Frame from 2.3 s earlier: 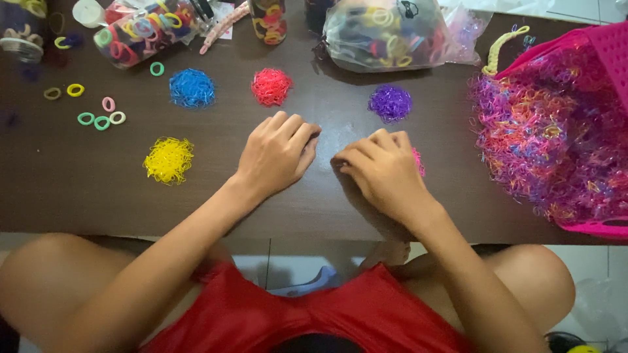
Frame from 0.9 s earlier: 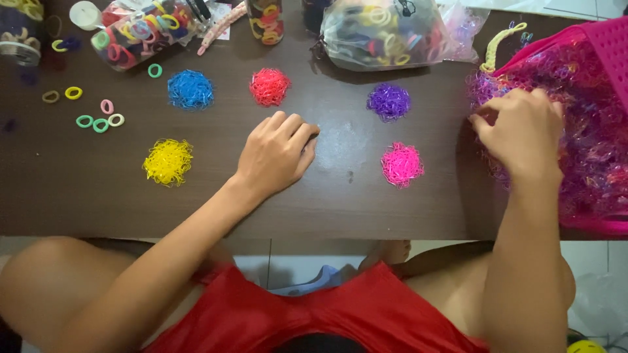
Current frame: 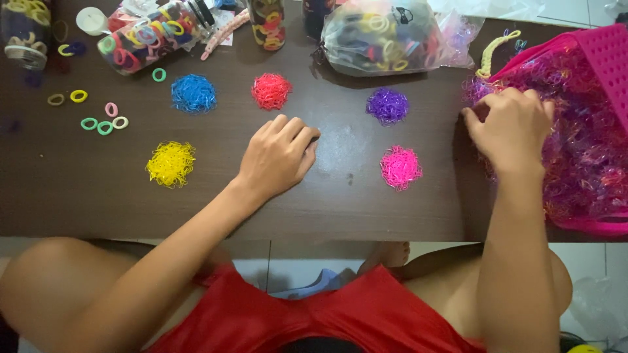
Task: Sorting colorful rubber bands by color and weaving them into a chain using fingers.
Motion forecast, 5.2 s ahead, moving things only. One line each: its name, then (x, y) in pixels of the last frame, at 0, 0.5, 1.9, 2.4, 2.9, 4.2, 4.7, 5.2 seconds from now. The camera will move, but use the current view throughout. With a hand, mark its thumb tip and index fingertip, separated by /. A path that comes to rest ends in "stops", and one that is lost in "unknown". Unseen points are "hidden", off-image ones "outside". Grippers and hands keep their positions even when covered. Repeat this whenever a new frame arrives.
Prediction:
small yellow rubber band: hidden hidden hidden hidden hidden hidden (494, 107) (346, 166)
left hand: (312, 139)/(314, 133) (313, 140)/(315, 134) (312, 140)/(314, 134) (312, 141)/(314, 135) (312, 141)/(313, 135) (312, 140)/(313, 135) (312, 141)/(313, 136) (340, 168)/(337, 164)
right hand: (471, 110)/(485, 108) (456, 104)/(459, 98) (492, 132)/(485, 121) (469, 136)/(475, 130) (447, 141)/(441, 133) (509, 128)/(505, 125) (504, 114)/(502, 109) (355, 168)/(355, 164)

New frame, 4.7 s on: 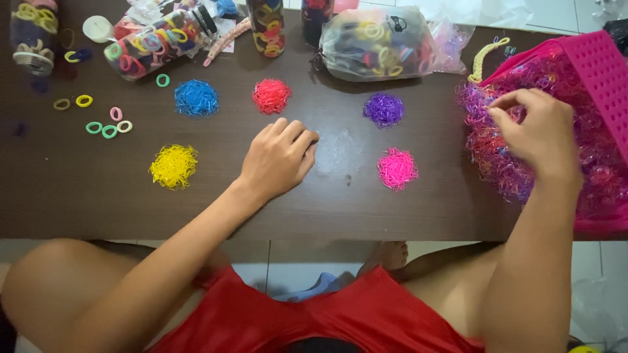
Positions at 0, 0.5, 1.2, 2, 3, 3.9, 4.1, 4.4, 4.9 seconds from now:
small yellow rubber band: (489, 108) (345, 166) (176, 139) hidden hidden hidden hidden hidden hidden
left hand: (311, 142)/(312, 137) (339, 168)/(336, 164) (164, 140)/(161, 136) (219, 115)/(217, 100) (256, 131)/(254, 125) stops
right hand: (498, 114)/(496, 110) (354, 168)/(354, 164) (418, 134)/(420, 118) (511, 111)/(505, 100) (522, 134)/(515, 124) (511, 135)/(514, 125) (511, 130)/(510, 122) (506, 136)/(505, 126) (505, 126)/(510, 121)

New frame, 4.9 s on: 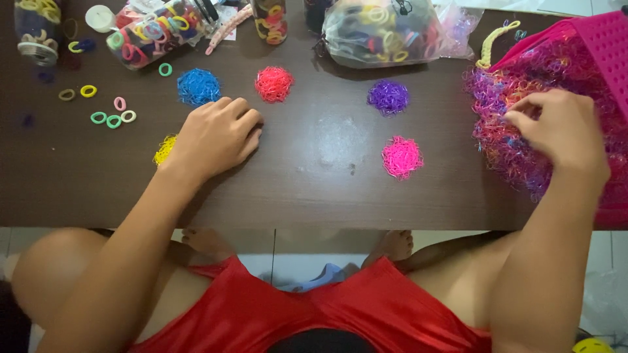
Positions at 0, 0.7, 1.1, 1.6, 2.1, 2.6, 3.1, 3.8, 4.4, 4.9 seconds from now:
small blue rubber band: hidden hidden hidden hidden hidden hidden (470, 103) (375, 136) (324, 170) (183, 76)
left hand: (257, 126)/(254, 119) (257, 127)/(254, 118) (256, 125)/(255, 117) (258, 125)/(254, 117) (257, 125)/(254, 117) (257, 126)/(254, 118) (258, 125)/(255, 118) (296, 151)/(297, 138) (315, 162)/(312, 162) (171, 76)/(169, 78)
right hand: (514, 117)/(520, 112) (515, 121)/(517, 111) (485, 108)/(484, 100) (481, 113)/(481, 97) (484, 104)/(486, 100) (474, 108)/(481, 94) (479, 109)/(476, 102) (377, 133)/(380, 134) (335, 171)/(334, 169) (392, 141)/(377, 131)

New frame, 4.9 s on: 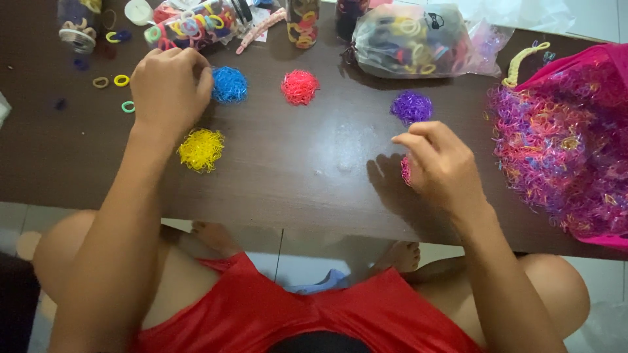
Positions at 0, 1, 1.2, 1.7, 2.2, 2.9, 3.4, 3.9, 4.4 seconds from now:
small blue rubber band: (211, 69) (215, 97) hidden hidden hidden hidden hidden hidden hidden
small red rubber band: hidden hidden hidden hidden hidden (500, 108) (361, 170) (359, 169) (294, 75)
left hand: (200, 68)/(197, 69) (202, 106)/(204, 101) (207, 100)/(204, 96) (275, 154)/(273, 151) (283, 161)/(280, 155) (287, 159)/(283, 152) (356, 175)/(356, 162) (351, 166)/(349, 164) (290, 73)/(290, 73)
right hand: (414, 149)/(400, 137) (430, 138)/(423, 126) (453, 126)/(446, 115) (537, 120)/(530, 116) (497, 127)/(501, 114) (507, 105)/(506, 106) (366, 167)/(370, 170) (364, 168)/(365, 167) (368, 160)/(369, 160)

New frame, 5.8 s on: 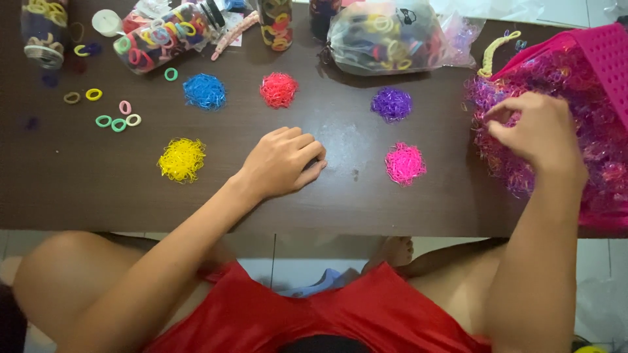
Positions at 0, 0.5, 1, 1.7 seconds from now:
right hand: (500, 126)/(493, 115) (489, 130)/(487, 122) (504, 113)/(498, 109) (487, 110)/(493, 109)

